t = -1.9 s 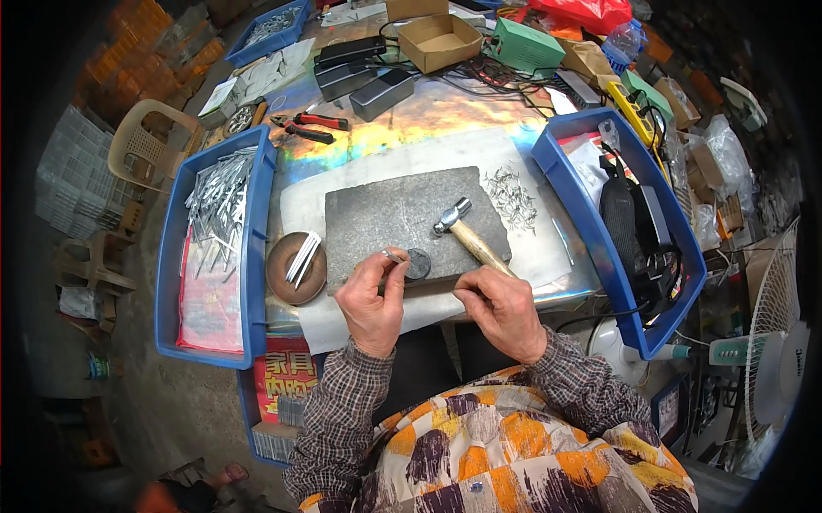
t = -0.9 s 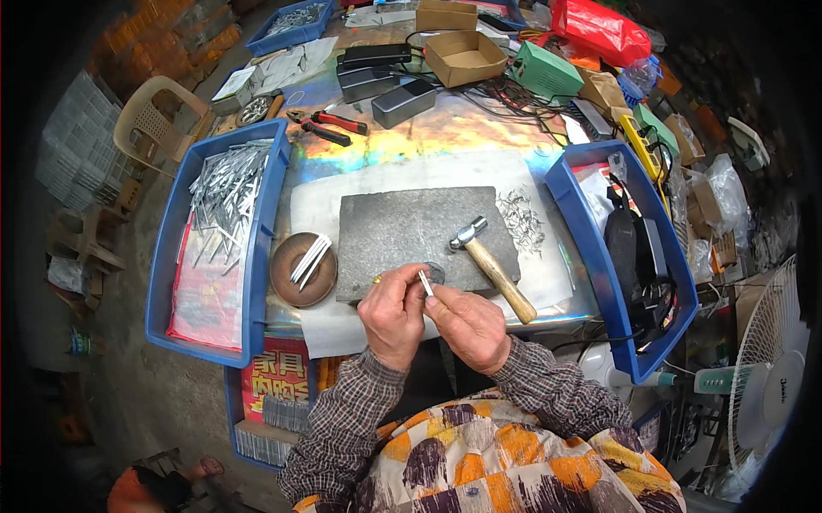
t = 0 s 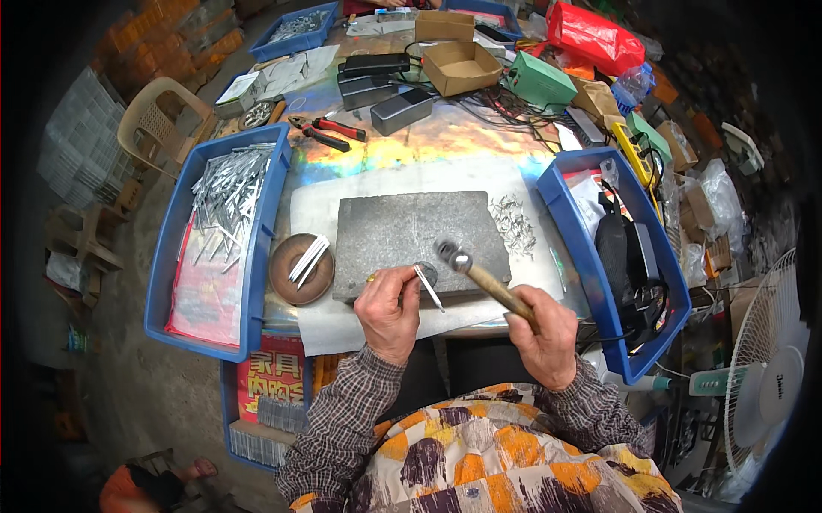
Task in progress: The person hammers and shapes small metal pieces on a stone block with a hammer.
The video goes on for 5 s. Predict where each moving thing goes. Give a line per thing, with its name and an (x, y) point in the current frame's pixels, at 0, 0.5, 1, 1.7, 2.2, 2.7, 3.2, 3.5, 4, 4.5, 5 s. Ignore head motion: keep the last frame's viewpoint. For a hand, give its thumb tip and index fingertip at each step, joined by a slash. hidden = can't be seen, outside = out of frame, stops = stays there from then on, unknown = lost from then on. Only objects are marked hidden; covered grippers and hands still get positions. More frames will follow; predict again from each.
ball-peen hammer with wooden handle: (488, 283) (470, 294) (483, 281) (487, 263) stops
thin silver metal strip: (429, 287) (432, 294) (428, 287) (361, 287) (402, 317) (411, 333) (335, 284) (305, 263) hidden hidden hidden
left hand: (413, 277)/(414, 268) (414, 275)/(411, 273) (411, 279)/(412, 270) (375, 279)/(378, 273) (405, 310)/(404, 300) (418, 336)/(415, 315) (325, 296)/(325, 287) (312, 276)/(311, 277) (278, 260)/(278, 260) (241, 245)/(234, 246) (231, 242)/(225, 247)
right hand: (508, 311)/(513, 290) (497, 324)/(499, 304) (503, 314)/(505, 299) (504, 295)/(512, 271) (461, 323)/(462, 289) (422, 344)/(418, 326) (440, 325)/(439, 303) (446, 330)/(444, 319) (455, 328)/(453, 319) (456, 321)/(454, 314) (491, 294)/(491, 287)

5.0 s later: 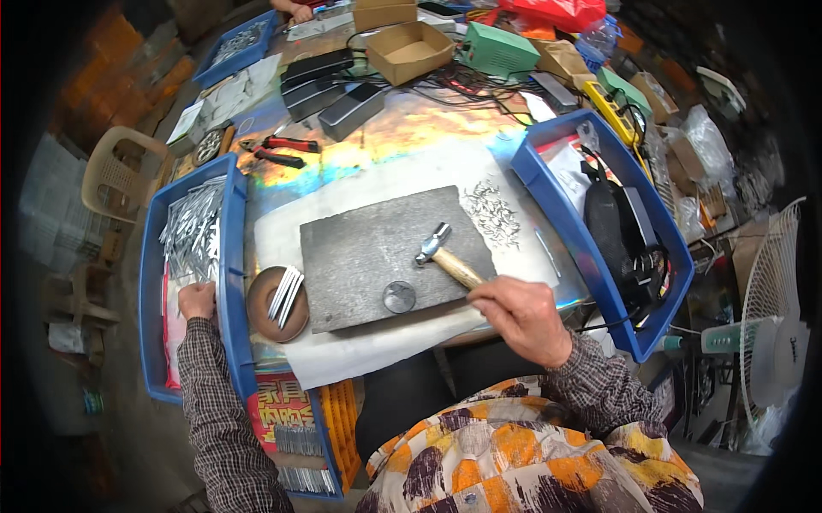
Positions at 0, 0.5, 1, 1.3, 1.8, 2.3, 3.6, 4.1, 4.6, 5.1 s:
thin silver metal strip: hidden (171, 266) (249, 260) (291, 272) (332, 289) (373, 320) (379, 333) stops
left hand: (210, 282)/(206, 288) (194, 277)/(192, 273) (263, 290)/(259, 280) (305, 304)/(303, 289) (353, 311)/(354, 301) (391, 330)/(392, 320) (396, 336)/(393, 329) stops
right hand: (479, 302)/(478, 294) (511, 253)/(512, 246) (510, 245)/(510, 245) (515, 242)/(515, 242) (516, 262)/(515, 257) (441, 344)/(432, 337) (436, 348)/(436, 348) (435, 347)/(435, 344) (429, 343)/(431, 331) (432, 341)/(429, 330)

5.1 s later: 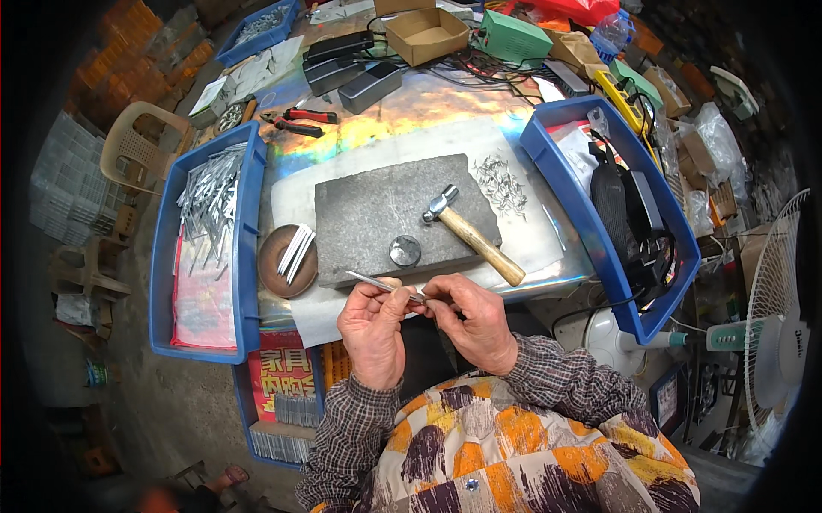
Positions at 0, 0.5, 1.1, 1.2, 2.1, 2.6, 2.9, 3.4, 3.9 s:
thin silver metal strip: (383, 285) (388, 289) (383, 289) (382, 288) (379, 286) (382, 290) (381, 292) (398, 297) (397, 298)
left hand: (399, 291)/(394, 284) (402, 293)/(397, 287) (396, 291)/(393, 288) (395, 292)/(392, 288) (394, 288)/(390, 286) (399, 292)/(391, 287) (396, 294)/(391, 290) (414, 307)/(415, 297) (416, 304)/(415, 298)
right hand: (433, 300)/(430, 286) (436, 304)/(432, 291) (435, 307)/(430, 297) (434, 306)/(431, 299) (431, 307)/(432, 304) (429, 308)/(426, 304) (429, 306)/(430, 296) (433, 305)/(428, 292) (429, 313)/(422, 291)

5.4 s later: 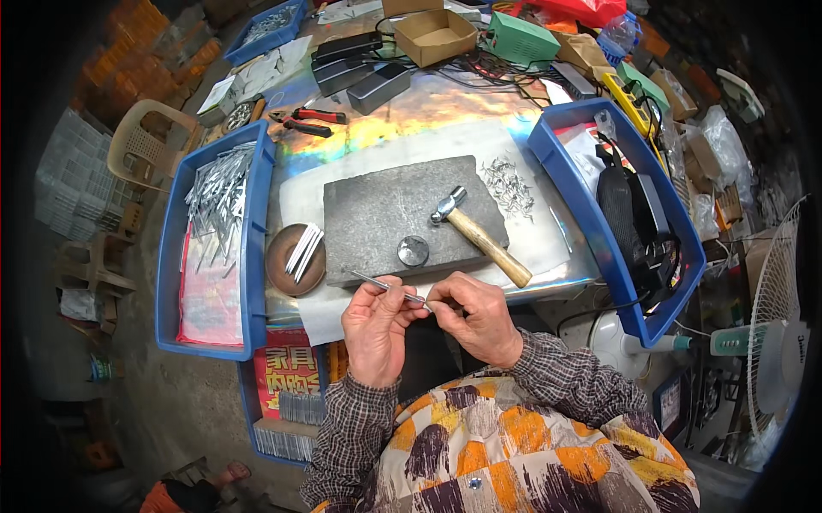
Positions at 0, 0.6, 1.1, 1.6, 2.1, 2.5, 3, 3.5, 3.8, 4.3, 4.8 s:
thin silver metal strip: (388, 287) (388, 288) (380, 290) (383, 292) (383, 291) (383, 293) (379, 292) (385, 292) (381, 282) (373, 247) (380, 246)
left hand: (392, 287)/(394, 282) (391, 287)/(395, 283) (393, 290)/(392, 283) (381, 289)/(386, 286) (383, 290)/(389, 284) (384, 292)/(388, 286) (392, 294)/(394, 286) (393, 292)/(395, 284) (389, 283)/(392, 277) (382, 247)/(385, 242) (391, 249)/(393, 243)
right hand: (435, 302)/(438, 297) (431, 304)/(435, 298) (431, 303)/(432, 299) (424, 306)/(426, 301) (424, 306)/(427, 299) (424, 307)/(427, 301) (424, 307)/(426, 301) (426, 303)/(431, 296) (426, 296)/(430, 289) (452, 282)/(456, 278) (454, 286)/(460, 282)

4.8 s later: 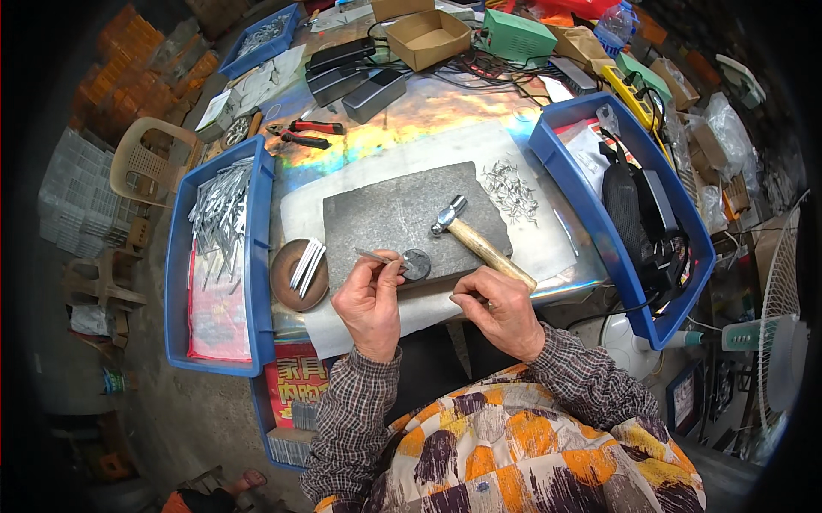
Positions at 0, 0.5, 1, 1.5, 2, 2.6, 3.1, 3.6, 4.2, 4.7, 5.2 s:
ball-peen hammer with wooden handle: (479, 244) (479, 244) (479, 244) (479, 244) (483, 240) (484, 282) (466, 275) (490, 245) (478, 234) stops
thin silver metal strip: (381, 259) (400, 261) (406, 267) (412, 272) (425, 278) (425, 276) (430, 277) (365, 271) (352, 295) (411, 312) (397, 325)
left hand: (393, 262)/(394, 255) (400, 270)/(399, 260) (411, 270)/(408, 260) (407, 269)/(404, 257) (409, 266)/(406, 257) (409, 266)/(405, 260) (411, 263)/(407, 261) (373, 259)/(377, 253) (361, 283)/(364, 279) (417, 324)/(408, 299) (388, 333)/(390, 321)
right hand: (458, 296)/(463, 292) (417, 270)/(405, 239) (412, 285)/(409, 275) (427, 301)/(422, 287) (510, 272)/(504, 246) (503, 314)/(501, 285) (494, 306)/(494, 281) (516, 271)/(516, 249) (501, 265)/(500, 234) (415, 342)/(399, 320) (402, 323)/(401, 315)

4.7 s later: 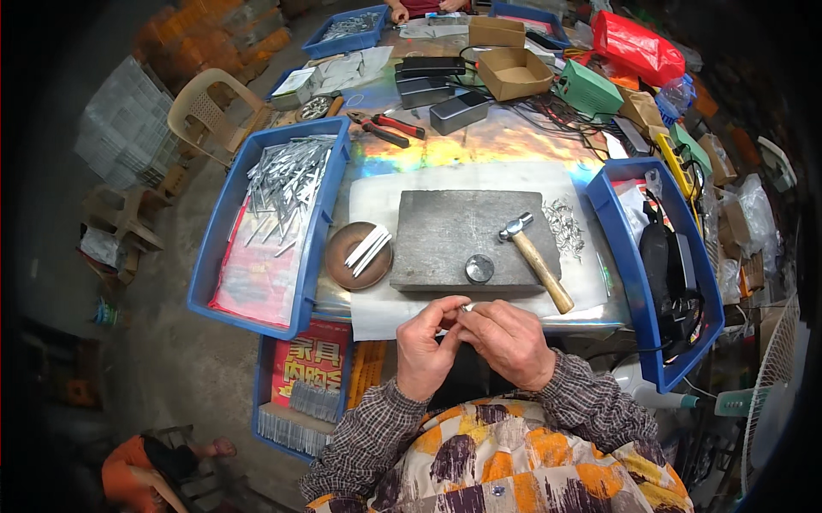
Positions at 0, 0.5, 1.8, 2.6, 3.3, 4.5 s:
thin silver metal strip: (465, 309) (448, 320) hidden hidden hidden hidden
thin silver metal strip: hidden hidden hidden hidden (305, 230) (454, 292)
left hand: (463, 324)/(461, 298) (434, 327)/(441, 315) (282, 247)/(281, 248) (261, 252)/(260, 248) (310, 249)/(310, 243) (459, 297)/(463, 286)
right hand: (465, 336)/(460, 311) (456, 317)/(455, 310) (509, 311)/(508, 305) (587, 267)/(586, 263) (574, 260)/(574, 261) (506, 318)/(502, 308)

